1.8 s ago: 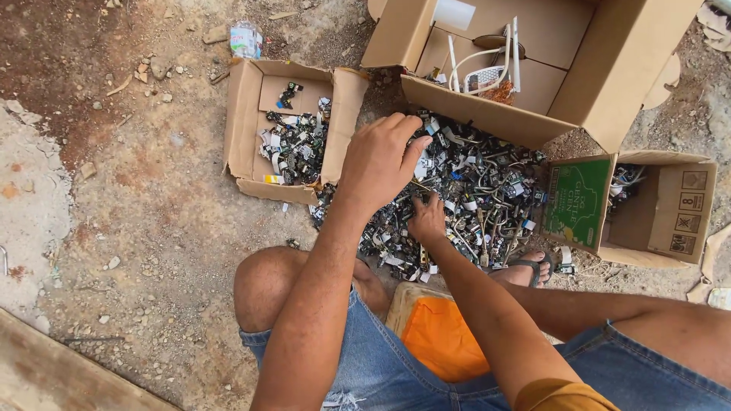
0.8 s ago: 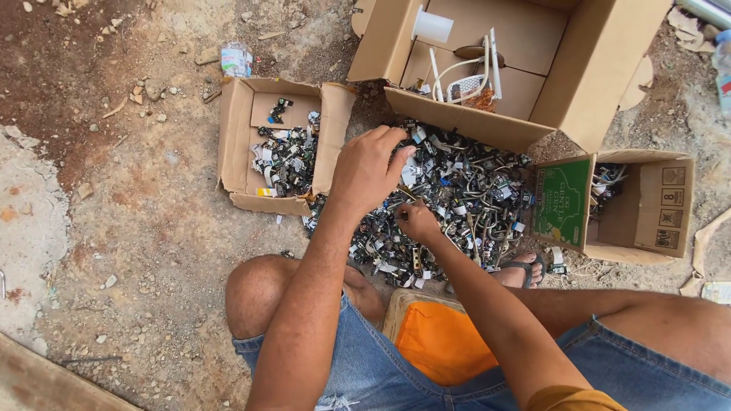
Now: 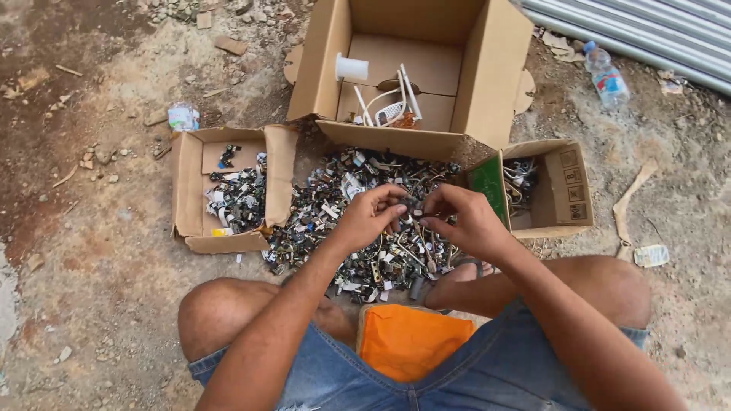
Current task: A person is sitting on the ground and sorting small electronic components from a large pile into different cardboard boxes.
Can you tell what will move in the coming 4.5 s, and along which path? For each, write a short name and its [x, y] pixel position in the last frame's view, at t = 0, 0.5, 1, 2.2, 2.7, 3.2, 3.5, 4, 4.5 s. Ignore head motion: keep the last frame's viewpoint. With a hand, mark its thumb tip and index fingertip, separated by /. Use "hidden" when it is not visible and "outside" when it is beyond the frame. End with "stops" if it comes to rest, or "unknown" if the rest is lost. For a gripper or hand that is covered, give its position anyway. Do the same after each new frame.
small green circuit board with thin wire: [415, 209] [418, 201] [409, 194] [414, 190] [421, 185] [420, 195] [421, 196] [422, 193] [572, 158]
left hand: [401, 209]/[407, 197] [410, 202]/[418, 196] [411, 202]/[411, 188] [409, 191]/[413, 181] [403, 189]/[410, 178] [414, 202]/[414, 184] [419, 205]/[417, 188] [417, 206]/[414, 181] [395, 193]/[391, 186]
right hand: [421, 223]/[426, 209] [425, 201]/[424, 199] [423, 192]/[425, 192] [425, 197]/[421, 198] [432, 192]/[430, 188] [442, 183]/[437, 175] [435, 192]/[431, 177] [436, 195]/[450, 180] [591, 162]/[610, 143]

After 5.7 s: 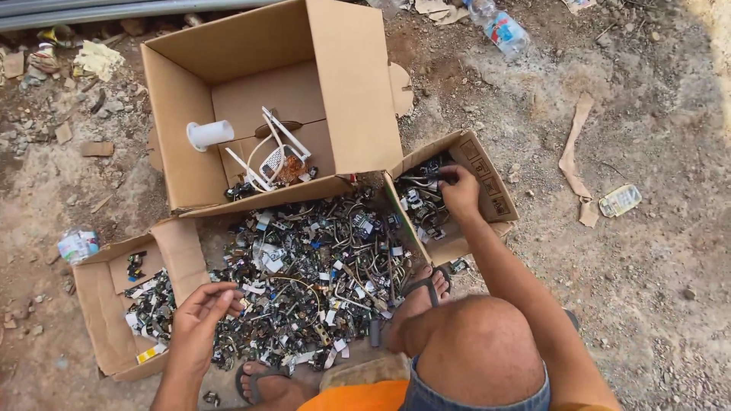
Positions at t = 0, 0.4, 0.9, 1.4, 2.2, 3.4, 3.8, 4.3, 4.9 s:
small circuit board with white ribbon cable: hidden hidden hidden hidden hidden hidden [267, 269] [187, 312] [203, 310]
left hand: [231, 295]/[235, 286] [206, 305]/[199, 292] [90, 307]/[103, 315] [61, 312]/[59, 310] [88, 297]/[82, 293] [113, 290]/[108, 287] [117, 290]/[112, 284] [187, 322]/[177, 288] [203, 323]/[194, 290]
right hand: [439, 185]/[438, 172] [407, 205]/[406, 198] [288, 306]/[287, 302] [316, 268]/[308, 271] [321, 275]/[319, 270] [316, 280]/[324, 269] [270, 276]/[267, 256] [194, 326]/[184, 301] [216, 318]/[205, 293]

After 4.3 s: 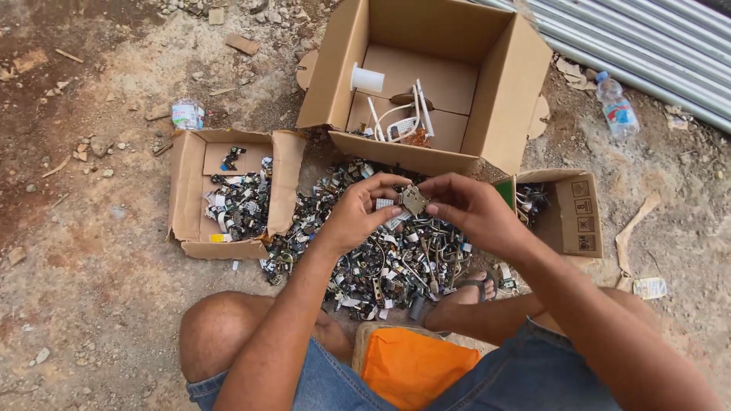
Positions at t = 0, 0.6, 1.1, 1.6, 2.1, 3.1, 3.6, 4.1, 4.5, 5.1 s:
small circuit board with white ribbon cable: [412, 201] [421, 206] [436, 207] [430, 210] [422, 204] [385, 211] [252, 210] [249, 201] hidden hidden
left hand: [399, 210]/[407, 180] [416, 216]/[422, 187] [426, 218]/[424, 187] [420, 217]/[421, 198] [416, 212]/[414, 193] [381, 219]/[377, 200] [71, 199]/[90, 197] [35, 193]/[52, 197] [53, 181]/[72, 190] [97, 162]/[112, 175]
right hand: [427, 212]/[419, 192] [434, 216]/[426, 195] [454, 191]/[445, 218] [453, 197]/[438, 214] [436, 220]/[440, 192] [401, 216]/[400, 202] [265, 209]/[263, 202] [253, 205]/[242, 192] [321, 237]/[301, 226] [319, 251]/[321, 236]

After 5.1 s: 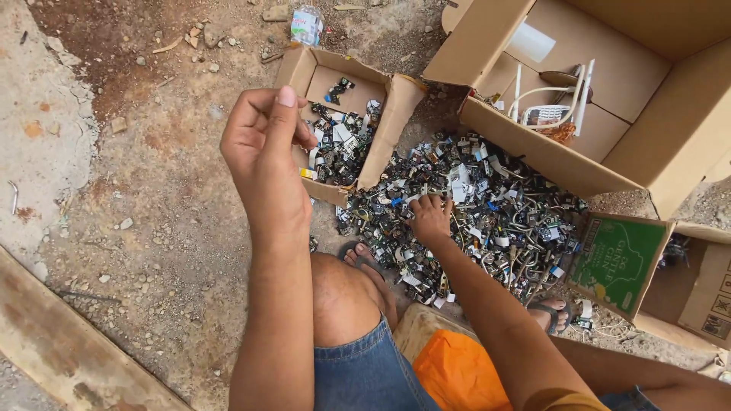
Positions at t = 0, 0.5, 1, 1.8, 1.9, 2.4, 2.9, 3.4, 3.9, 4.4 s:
small circuit board with silver metal connector: hidden [433, 201] [619, 322] [662, 311] [660, 305] [641, 302] [642, 304] [643, 299] [643, 299] [637, 296]
left hand: [286, 91]/[295, 111] [356, 92]/[359, 107] [596, 358]/[578, 354] [639, 321]/[652, 291] [637, 316]/[653, 289] [633, 323]/[648, 291] [648, 333]/[654, 299] [635, 317]/[637, 290] [640, 319]/[642, 290] [630, 317]/[630, 290]
right hand: [405, 220]/[412, 205] [433, 209]/[432, 193] [616, 341]/[630, 310] [692, 330]/[702, 330] [691, 325]/[705, 319] [667, 304]/[666, 294] [671, 301]/[669, 288] [675, 310]/[674, 299] [675, 304]/[670, 292] [667, 304]/[668, 290]

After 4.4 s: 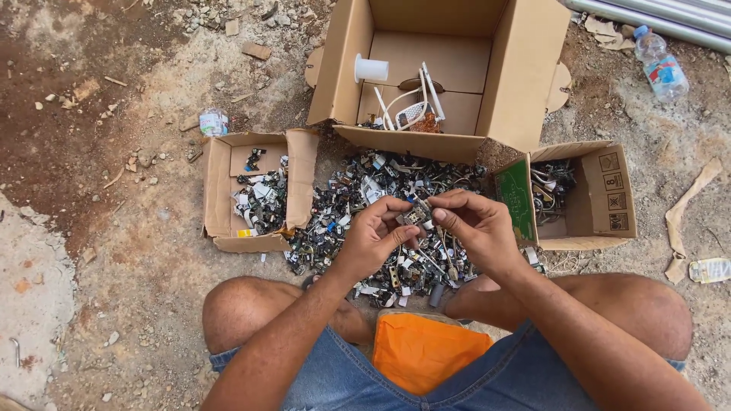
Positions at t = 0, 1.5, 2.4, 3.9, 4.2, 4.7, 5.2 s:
small circuit board with silver metal connector: [416, 213] [275, 201] hidden hidden hidden hidden hidden
small dark component with orange tab: hidden hidden hidden [357, 210] [335, 211] [288, 213] [267, 197]
left hand: [416, 230]/[414, 211] [124, 205]/[135, 208] [89, 203]/[100, 213] [350, 219]/[350, 204] [324, 220]/[331, 208] [137, 239]/[150, 248] [90, 240]/[107, 245]
right hand: [435, 210]/[433, 200] [274, 199]/[274, 195] [333, 260]/[326, 258] [364, 213]/[364, 211] [338, 206]/[336, 201] [285, 216]/[292, 210] [272, 201]/[271, 192]

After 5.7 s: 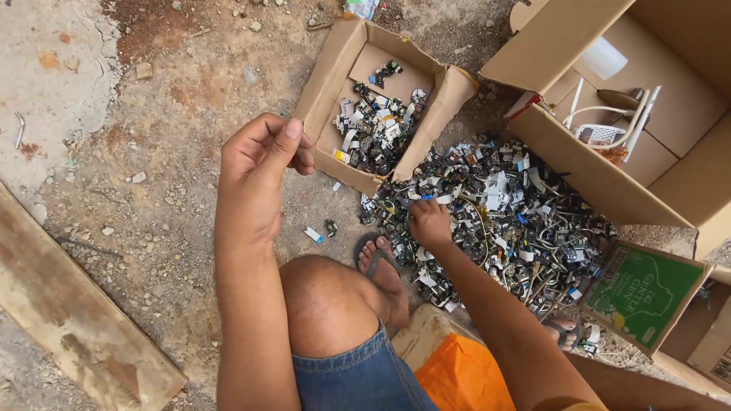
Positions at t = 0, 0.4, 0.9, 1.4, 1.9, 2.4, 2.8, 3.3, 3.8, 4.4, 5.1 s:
small green and black circuit board with white connector: hidden hidden [584, 250] [696, 358] outside outside outside outside outside hidden hidden
left hand: [297, 122]/[306, 140] [326, 122]/[329, 141] [533, 246]/[513, 246] [684, 371]/[709, 355] outside outside outside outside [670, 329]/[664, 314] [624, 307]/[624, 297] [615, 293]/[614, 285]
right hand: [411, 221]/[408, 212] [412, 230]/[421, 218] [585, 267]/[590, 239] [699, 365]/[710, 345] outside outside outside outside outside [682, 304]/[694, 301] [698, 308]/[711, 304]

